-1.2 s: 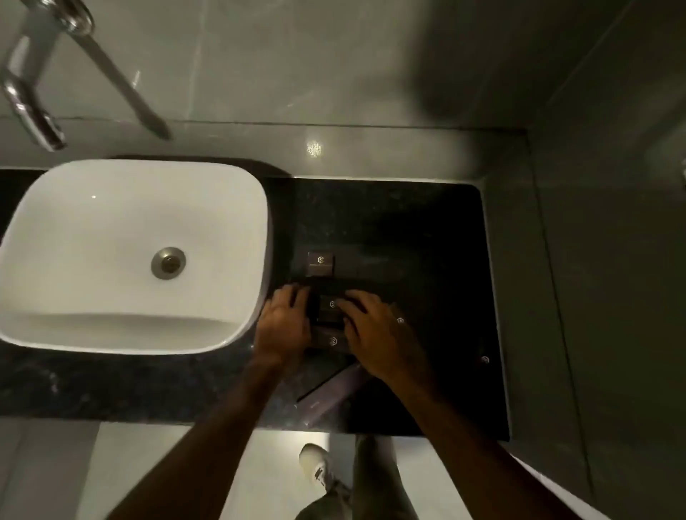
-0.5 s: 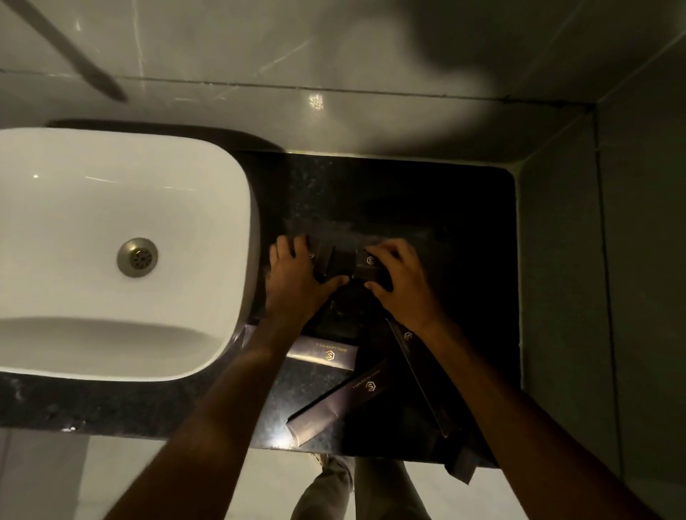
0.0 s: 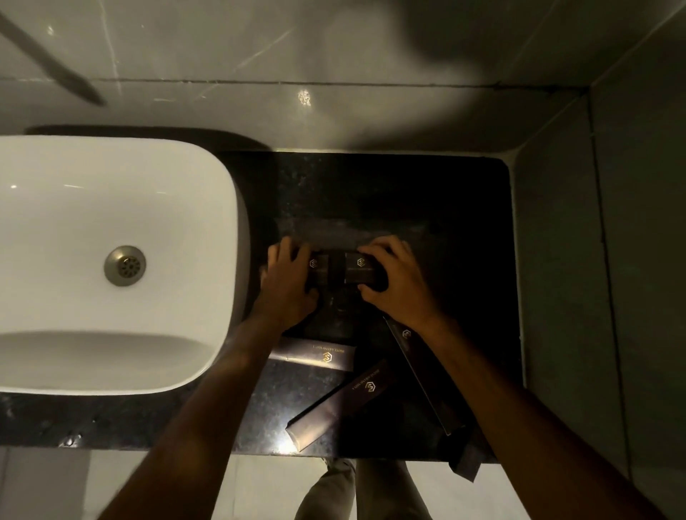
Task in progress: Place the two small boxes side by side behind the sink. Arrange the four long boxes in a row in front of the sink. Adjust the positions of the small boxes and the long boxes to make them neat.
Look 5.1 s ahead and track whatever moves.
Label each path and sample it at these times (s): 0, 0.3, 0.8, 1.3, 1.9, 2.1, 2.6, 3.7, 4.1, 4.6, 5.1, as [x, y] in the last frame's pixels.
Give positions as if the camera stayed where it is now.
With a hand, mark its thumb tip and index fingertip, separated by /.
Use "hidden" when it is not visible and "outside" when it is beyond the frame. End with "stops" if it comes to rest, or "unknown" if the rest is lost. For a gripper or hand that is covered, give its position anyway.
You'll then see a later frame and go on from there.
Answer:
long brown box: [302, 352] [302, 352] [302, 352] [281, 393] [290, 401] [290, 401] [290, 401] [288, 390] [294, 379] stops
long brown box: [339, 405] [339, 405] [339, 405] [335, 382] [336, 381] [336, 381] [336, 381] [349, 396] [369, 414] stops
long brown box: [422, 370] [422, 370] [422, 370] [422, 370] [423, 369] [422, 369] [422, 389] [432, 391] stops
long brown box: [469, 452] [469, 452] [469, 452] [469, 452] [504, 424] [499, 416] [494, 396] stops
small dark bottle: hidden hidden hidden hidden [444, 231] [444, 231] [444, 231] [444, 231] [444, 231] [447, 223] [428, 254]
left hand: [315, 295]/[313, 249] [314, 288]/[313, 249] [308, 337]/[311, 285] [299, 415]/[269, 387] [445, 406]/[413, 358] [458, 409]/[422, 347] [440, 438]/[436, 369] [288, 433]/[282, 371] [298, 420]/[282, 356] [449, 247]/[434, 201] [430, 268]/[430, 249]
right hand: [362, 289]/[365, 252] [362, 288]/[365, 253] [393, 301]/[403, 271] [340, 420]/[334, 373] [487, 419]/[525, 408] [478, 418]/[500, 406] [483, 408]/[500, 392] [339, 416]/[354, 360] [356, 399]/[376, 345] [456, 271]/[475, 251] [458, 270]/[467, 255]

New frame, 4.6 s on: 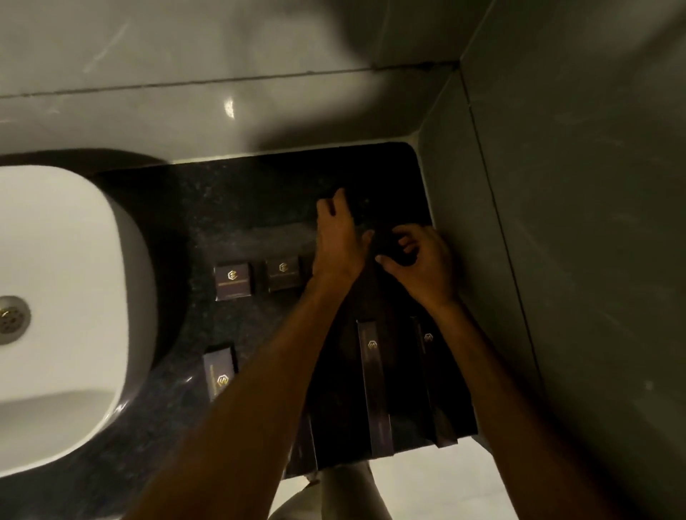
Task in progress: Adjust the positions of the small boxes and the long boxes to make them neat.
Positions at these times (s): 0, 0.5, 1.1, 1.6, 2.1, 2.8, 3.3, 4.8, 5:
long brown box: [222, 388] [222, 388] [222, 388] [222, 388] [222, 388] [253, 409] [253, 411] [246, 407] [246, 407]
long brown box: [303, 440] [303, 440] [303, 440] [303, 440] [303, 440] [290, 411] [294, 409] [293, 361] [293, 361]
small dark bottle: [361, 212] [352, 246] [349, 256] stops
left hand: [368, 236]/[345, 193] [354, 260]/[352, 241] [360, 277]/[338, 239] [245, 317]/[226, 258] [226, 374]/[198, 327] [257, 484]/[244, 420] [261, 485]/[242, 422] [370, 395]/[348, 347] [357, 300]/[327, 261]
right hand: [379, 259]/[395, 236] [382, 258]/[388, 241] [387, 272]/[405, 231] [283, 297]/[281, 244] [276, 348]/[287, 297] [306, 437]/[308, 381] [304, 435]/[308, 378] [434, 338]/[454, 314] [387, 276]/[406, 249]

